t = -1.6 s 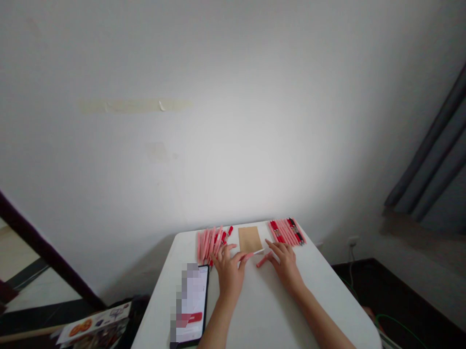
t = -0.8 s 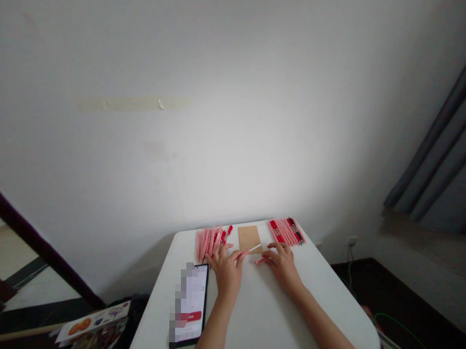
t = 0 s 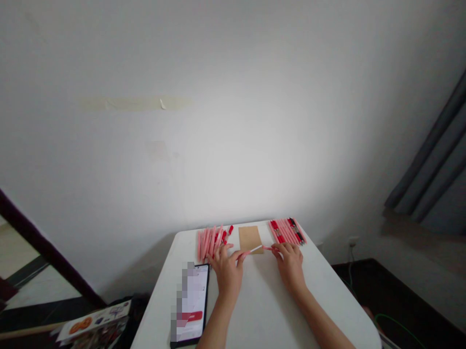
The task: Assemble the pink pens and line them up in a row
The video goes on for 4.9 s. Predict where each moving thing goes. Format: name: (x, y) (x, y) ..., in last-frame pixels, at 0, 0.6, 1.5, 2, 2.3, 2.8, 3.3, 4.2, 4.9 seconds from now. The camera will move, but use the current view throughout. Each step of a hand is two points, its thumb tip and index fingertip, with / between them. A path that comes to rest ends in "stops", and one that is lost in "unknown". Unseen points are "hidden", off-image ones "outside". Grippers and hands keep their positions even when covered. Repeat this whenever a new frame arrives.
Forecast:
pink pen: (247, 253) (252, 254) (254, 256) stops
right hand: (275, 250)/(272, 247) (271, 252)/(268, 249) (267, 255)/(263, 253) (266, 256)/(264, 256) (264, 257)/(262, 255) (265, 257)/(265, 250) (266, 255)/(265, 253) stops

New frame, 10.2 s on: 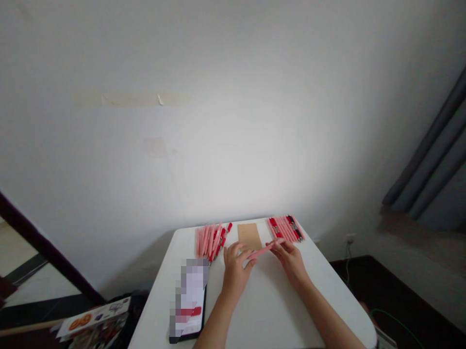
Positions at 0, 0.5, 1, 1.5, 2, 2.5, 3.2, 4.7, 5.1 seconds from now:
pink pen: (264, 250) (278, 255) (280, 256) (280, 256) (280, 256) (280, 256) (279, 255) (273, 246) (276, 248)
brown paper pad: (249, 237) (249, 237) (249, 237) (249, 237) (249, 237) (249, 237) (249, 237) (251, 245) (255, 252)
left hand: (255, 260)/(254, 251) (257, 265)/(257, 253) (257, 268)/(259, 259) (255, 268)/(259, 259) (255, 267)/(259, 259) (255, 268)/(258, 258) (255, 268)/(258, 259) (247, 257)/(249, 258) (245, 259)/(251, 256)
right hand: (276, 244)/(274, 246) (291, 236)/(287, 240) (293, 240)/(292, 246) (293, 239)/(291, 246) (294, 239)/(291, 246) (294, 238)/(291, 246) (291, 239)/(289, 240) (271, 248)/(269, 245) (270, 248)/(271, 247)

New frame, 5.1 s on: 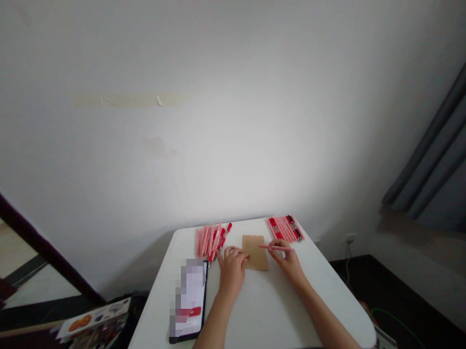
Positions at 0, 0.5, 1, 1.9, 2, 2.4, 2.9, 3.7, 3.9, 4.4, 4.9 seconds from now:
brown paper pad: (255, 252) (262, 260) stops
left hand: (244, 259)/(251, 256) (249, 262)/(251, 261) (251, 264)/(252, 256) stops
right hand: (269, 247)/(270, 247) (269, 249)/(266, 248) (269, 248)/(264, 248) (262, 256)/(259, 257) (262, 256)/(259, 257) (261, 257)/(258, 257) (261, 256)/(259, 259) (264, 254)/(262, 255) (264, 254)/(263, 256) (265, 251)/(263, 254) (272, 245)/(267, 251)

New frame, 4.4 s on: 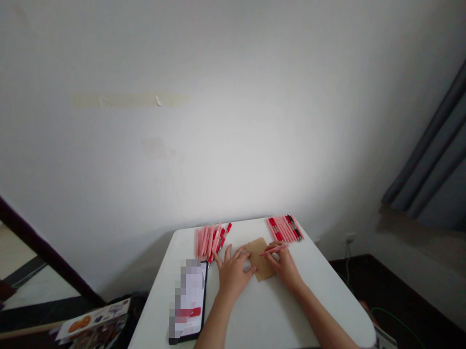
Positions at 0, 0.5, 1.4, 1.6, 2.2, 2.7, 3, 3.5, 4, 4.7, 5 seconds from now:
pink pen: (275, 249) (278, 248) (284, 253) (285, 254) (283, 251) (283, 248) (282, 249) (273, 245) (256, 253) stops
brown paper pad: (262, 259) (262, 259) (262, 259) (262, 259) (262, 258) (255, 251) (249, 241) stops
left hand: (255, 268)/(251, 254) (255, 267)/(252, 254) (255, 268)/(252, 254) (255, 268)/(252, 254) (255, 269)/(251, 252) (249, 262)/(246, 248) (243, 250)/(241, 239) (242, 244)/(241, 235) (249, 252)/(251, 248) (243, 249)/(244, 250) (242, 249)/(242, 249)
right hand: (265, 252)/(263, 254) (272, 245)/(267, 251) (298, 235)/(291, 251) (298, 236)/(294, 253) (294, 234)/(286, 243) (287, 240)/(281, 236) (283, 242)/(281, 235) (273, 246)/(270, 240) (265, 256)/(257, 252) (269, 254)/(263, 246) (272, 252)/(267, 249)

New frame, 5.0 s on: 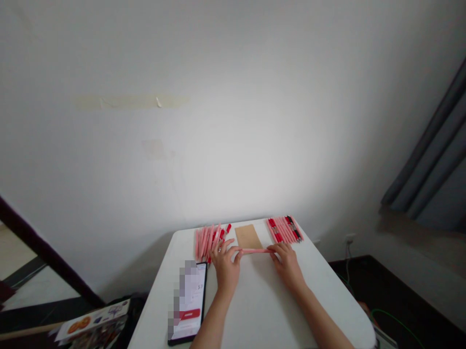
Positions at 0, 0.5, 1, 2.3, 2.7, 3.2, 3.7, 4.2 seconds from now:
pink pen: (254, 250) (253, 249) (255, 245) (269, 239) (270, 235) stops
left hand: (241, 250)/(242, 250) (239, 249)/(240, 247) (242, 245)/(242, 238) (261, 228)/(259, 223) (265, 229)/(264, 226) stops
right hand: (271, 252)/(267, 250) (272, 252)/(266, 250) (274, 250)/(269, 249) (279, 243)/(275, 241) stops

